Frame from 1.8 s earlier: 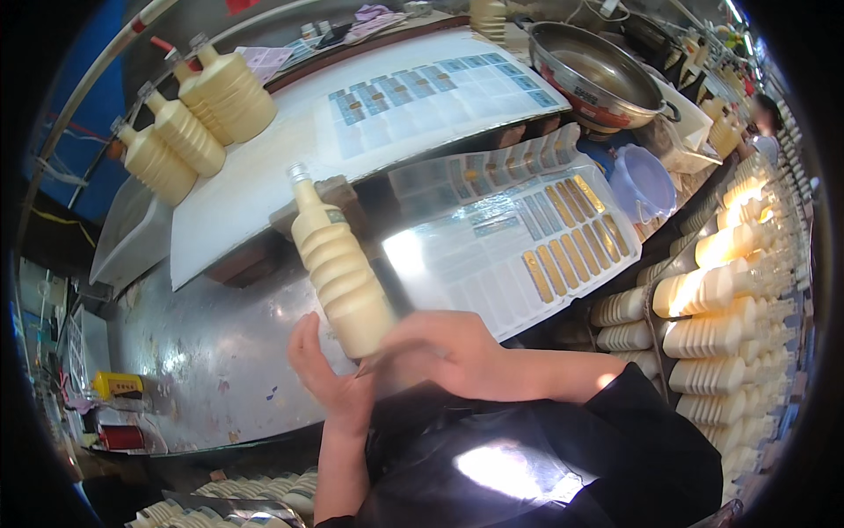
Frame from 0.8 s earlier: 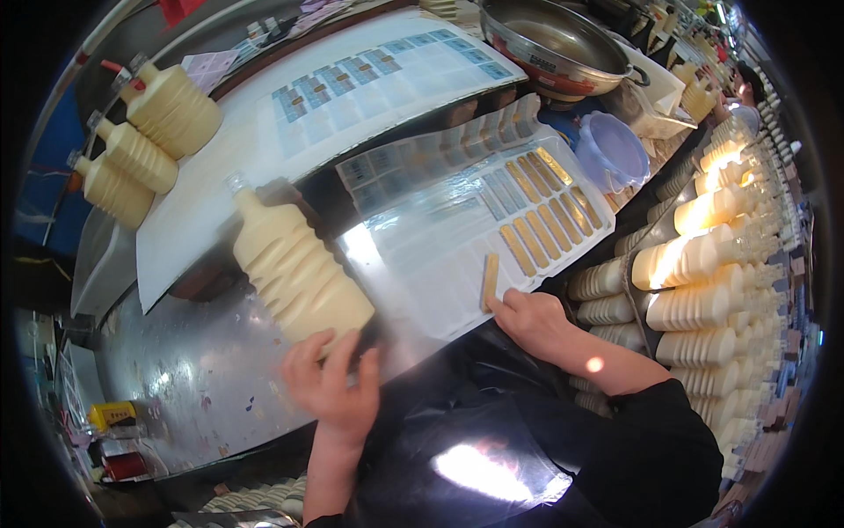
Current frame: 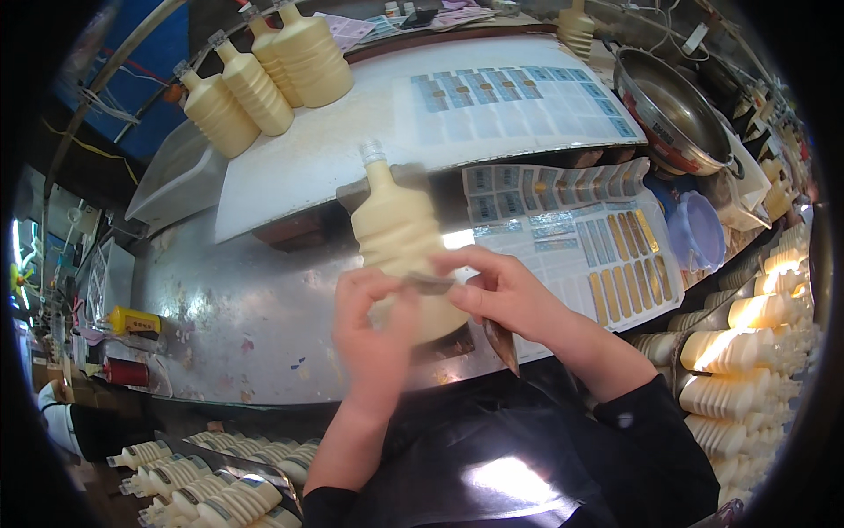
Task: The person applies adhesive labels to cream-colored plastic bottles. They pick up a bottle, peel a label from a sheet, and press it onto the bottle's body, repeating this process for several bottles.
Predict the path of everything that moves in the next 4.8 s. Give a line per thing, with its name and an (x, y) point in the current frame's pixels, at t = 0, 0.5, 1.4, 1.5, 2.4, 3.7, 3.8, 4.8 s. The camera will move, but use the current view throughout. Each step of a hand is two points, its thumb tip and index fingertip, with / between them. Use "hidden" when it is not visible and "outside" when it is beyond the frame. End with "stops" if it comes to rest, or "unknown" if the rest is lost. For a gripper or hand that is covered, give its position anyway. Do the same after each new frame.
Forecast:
gold strip label: (426, 282) (386, 205) (395, 198) (392, 198) (390, 202) stops
brown squeegee card: (501, 343) (454, 262) (449, 261) (449, 261) (454, 260) (453, 275) (451, 278) (462, 261)
left hand: (406, 291)/(399, 289) (365, 233)/(359, 229) (379, 222)/(364, 210) stops
right hand: (448, 288)/(431, 268) (417, 204)/(426, 216) (416, 206)/(427, 212) (417, 207)/(428, 211) (420, 207)/(430, 212) (411, 218)/(417, 202) (409, 222)/(419, 201) (427, 197)/(416, 205)

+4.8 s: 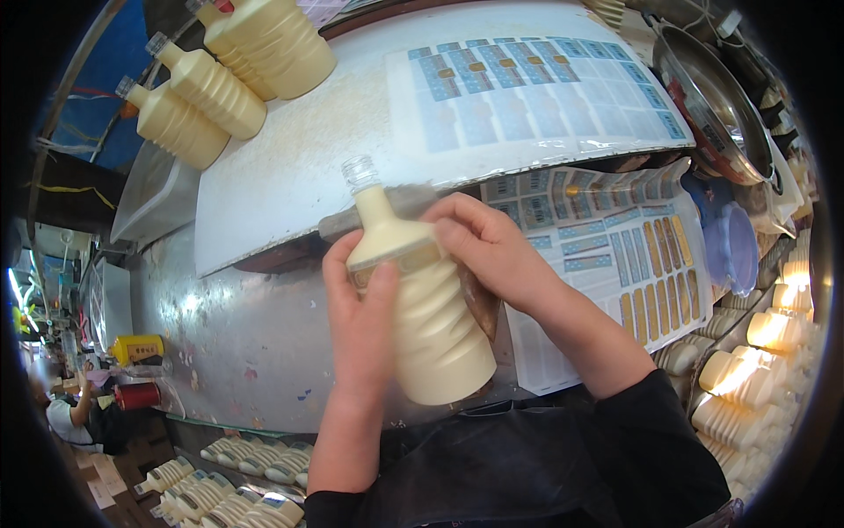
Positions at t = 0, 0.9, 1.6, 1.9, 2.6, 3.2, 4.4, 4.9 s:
brown squeegee card: (483, 304) (501, 312) (474, 311) (495, 308) (502, 301) (477, 307) (462, 229) (467, 228)
left hand: (383, 263)/(363, 235) (328, 274)/(369, 239) (357, 262)/(373, 244) (357, 272)/(372, 244) (383, 277)/(363, 243) (354, 262)/(376, 245) stops
right hand: (438, 223)/(424, 228) (458, 236)/(450, 220) (416, 256)/(432, 227) (442, 241)/(442, 215) (449, 248)/(448, 214) (427, 255)/(434, 229) (456, 223)/(459, 195) (468, 209)/(470, 176)

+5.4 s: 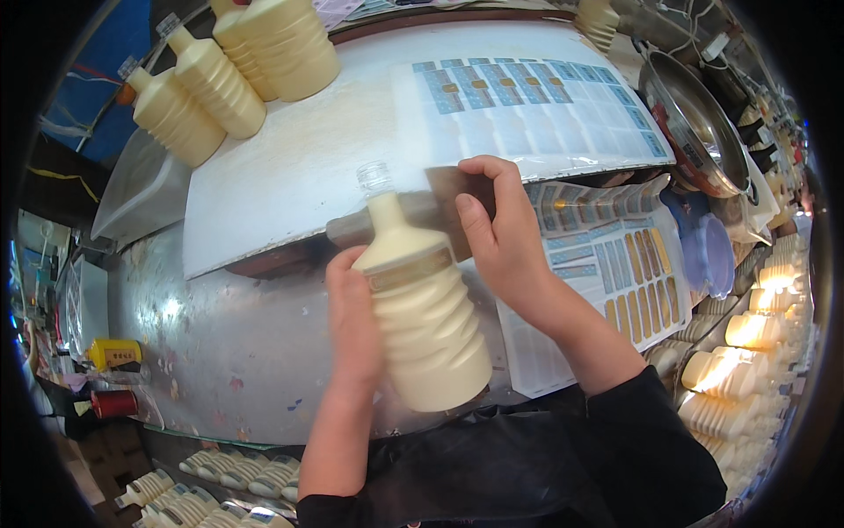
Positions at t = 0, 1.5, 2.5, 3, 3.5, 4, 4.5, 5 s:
cream ribbed bottle: (418, 308) (426, 306) (441, 329) (426, 304) (415, 314) (434, 320) (423, 301) (420, 301)
gold strip label: (407, 271) (412, 266) (410, 262) (408, 260) (407, 260) (405, 260) (404, 260) (400, 255)
blue label with gold emblem: (553, 83) (553, 83) (553, 83) (553, 83) (553, 83) (553, 83) (556, 84) (584, 135)
brown squeegee card: (459, 209) (445, 215) (445, 206) (446, 202) (381, 201) (502, 163) (564, 148) (565, 240)
left hand: (358, 270)/(367, 250) (378, 263)/(378, 247) (453, 321)/(395, 278) (455, 335)/(378, 267) (444, 327)/(347, 276) (446, 330)/(377, 269) (434, 335)/(349, 272) (421, 339)/(351, 285)
right hand: (463, 197)/(465, 164) (458, 208)/(450, 177) (353, 244)/(349, 217) (457, 202)/(448, 173) (393, 225)/(385, 191) (377, 239)/(371, 198) (568, 107)/(561, 105) (591, 180)/(589, 164)

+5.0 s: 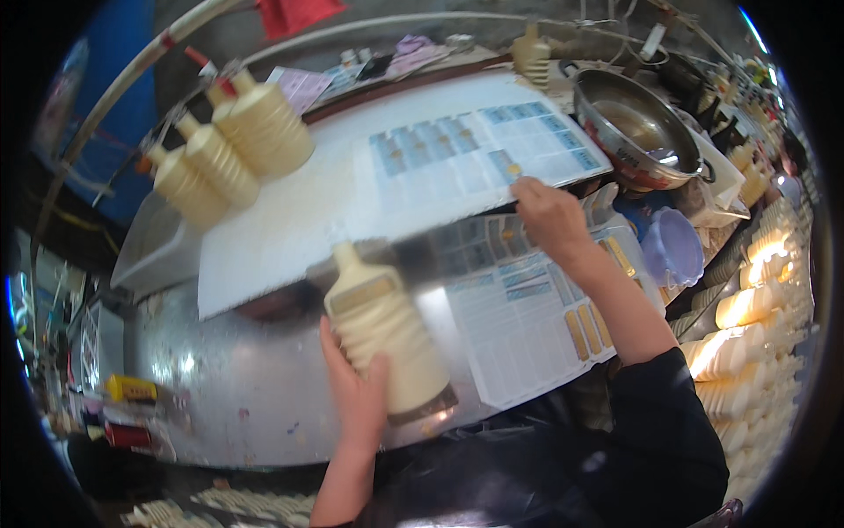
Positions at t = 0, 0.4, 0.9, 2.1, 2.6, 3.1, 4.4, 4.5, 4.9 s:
blue label with gold emblem: (509, 169) (470, 255) (400, 388) (403, 381) stops
brown squeegee card: (499, 263) (489, 362) hidden (476, 405) (481, 397) (475, 404) (475, 405) (475, 405) (484, 393)
left hand: (385, 359)/(328, 321) (405, 401)/(346, 364) (387, 379)/(350, 354) (376, 384)/(352, 355) (367, 384)/(348, 355) (377, 384)/(350, 354) (377, 386)/(351, 355) (377, 386)/(351, 355) (402, 397)/(354, 359)
right hand: (524, 207)/(519, 193) (462, 328)/(449, 320) (461, 381)/(445, 378) (426, 370)/(419, 352) (428, 365)/(418, 347) (427, 367)/(418, 350) (431, 367)/(419, 344) (431, 367)/(419, 344) (448, 346)/(433, 338)

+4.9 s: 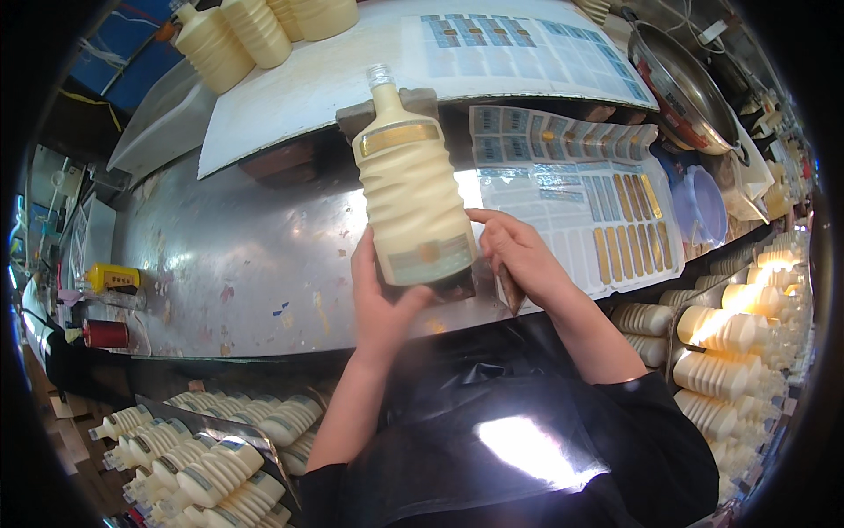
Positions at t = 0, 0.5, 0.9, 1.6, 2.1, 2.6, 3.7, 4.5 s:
blue label with gold emblem: (429, 253) (450, 244) (429, 249) (425, 256) (428, 254) (426, 256) (427, 255) (459, 241)
brown squeegee card: (510, 288) (513, 278) (524, 290) (508, 302) (496, 301) (445, 238) (492, 247) hidden
left hand: (419, 278)/(371, 226) (440, 274)/(383, 226) (427, 279)/(375, 229) (393, 280)/(365, 232) (392, 259)/(376, 230) (392, 260)/(367, 228) (416, 274)/(374, 230) (436, 270)/(390, 231)
right hand: (483, 224)/(462, 218) (489, 215)/(464, 229) (494, 240)/(467, 230) (472, 241)/(459, 218) (456, 249)/(456, 214) (465, 256)/(454, 229) (497, 238)/(498, 220) (448, 324)/(422, 304)

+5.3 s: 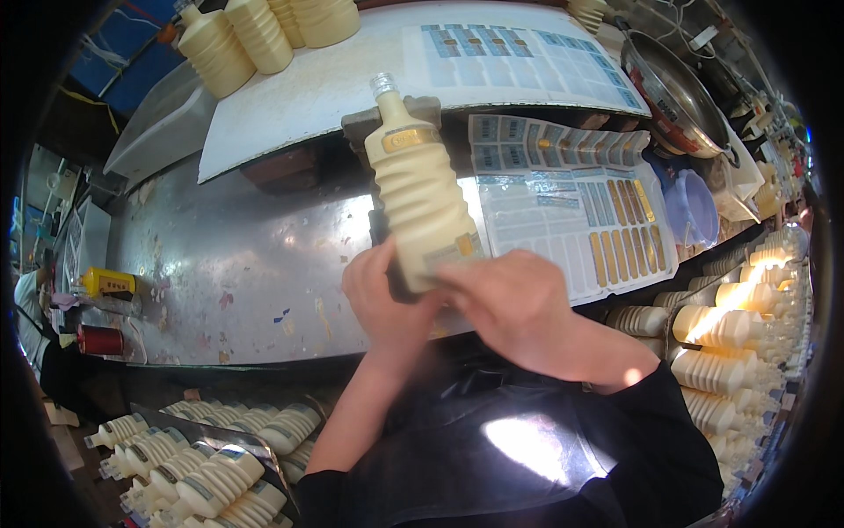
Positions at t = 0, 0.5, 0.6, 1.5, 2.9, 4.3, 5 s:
cream ribbed bottle: (422, 195) (410, 198) (409, 197) (405, 197) (409, 200) (405, 196) (402, 197)
blue label with gold emblem: (460, 247) (434, 256) (430, 258) (414, 264) (435, 259) (416, 267) (421, 259)
brown squeegee card: (448, 285) (481, 266) (472, 271) (445, 234) (444, 267) (459, 280) (478, 263)
left hand: (441, 280)/(395, 238) (398, 264)/(370, 233) (391, 261)/(369, 233) (404, 258)/(367, 232) (430, 284)/(377, 238) (390, 256)/(365, 235) (374, 258)/(369, 235)
right hand: (460, 299)/(444, 272) (479, 256)/(487, 229) (472, 264)/(479, 235) (452, 226)/(460, 194) (471, 301)/(465, 283) (469, 267)/(474, 241) (488, 249)/(489, 232)

